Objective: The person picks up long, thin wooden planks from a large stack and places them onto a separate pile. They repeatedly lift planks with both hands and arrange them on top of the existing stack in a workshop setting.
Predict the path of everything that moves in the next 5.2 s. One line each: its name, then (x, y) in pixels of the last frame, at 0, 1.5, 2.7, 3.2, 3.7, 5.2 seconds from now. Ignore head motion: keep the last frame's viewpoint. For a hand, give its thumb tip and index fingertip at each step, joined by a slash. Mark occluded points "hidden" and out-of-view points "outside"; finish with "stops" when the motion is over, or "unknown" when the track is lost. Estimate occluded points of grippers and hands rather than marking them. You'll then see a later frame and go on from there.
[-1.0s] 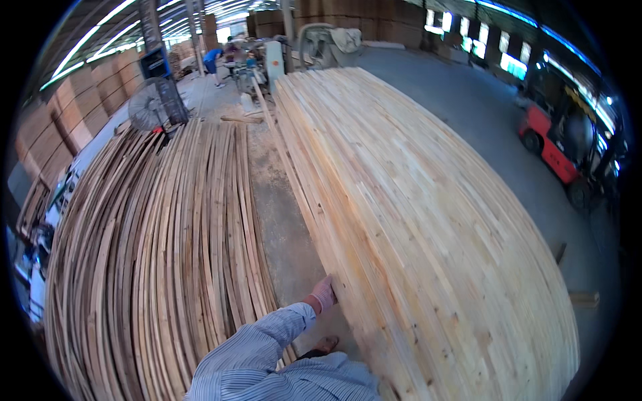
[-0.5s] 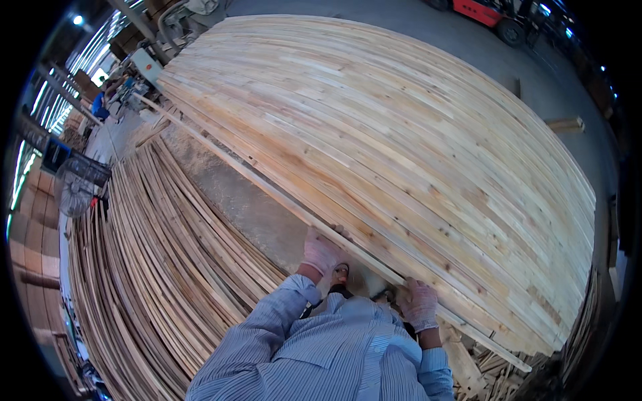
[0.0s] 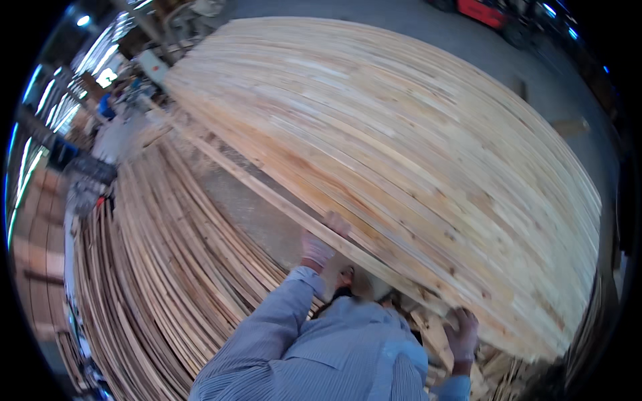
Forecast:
long thin pale wooden plank: (259, 188) (174, 135) (232, 156) (193, 128) (174, 115) (174, 115)
left hand: (313, 219)/(324, 227) (231, 164)/(243, 164) (292, 207)/(291, 202) (249, 180)/(248, 177) (298, 195)/(307, 195) (326, 143)/(310, 153)
right hand: (446, 326)/(456, 312) (497, 366)/(501, 363) (408, 310)/(413, 306) (395, 318)/(395, 324) (437, 292)/(443, 288) (459, 228)/(455, 231)

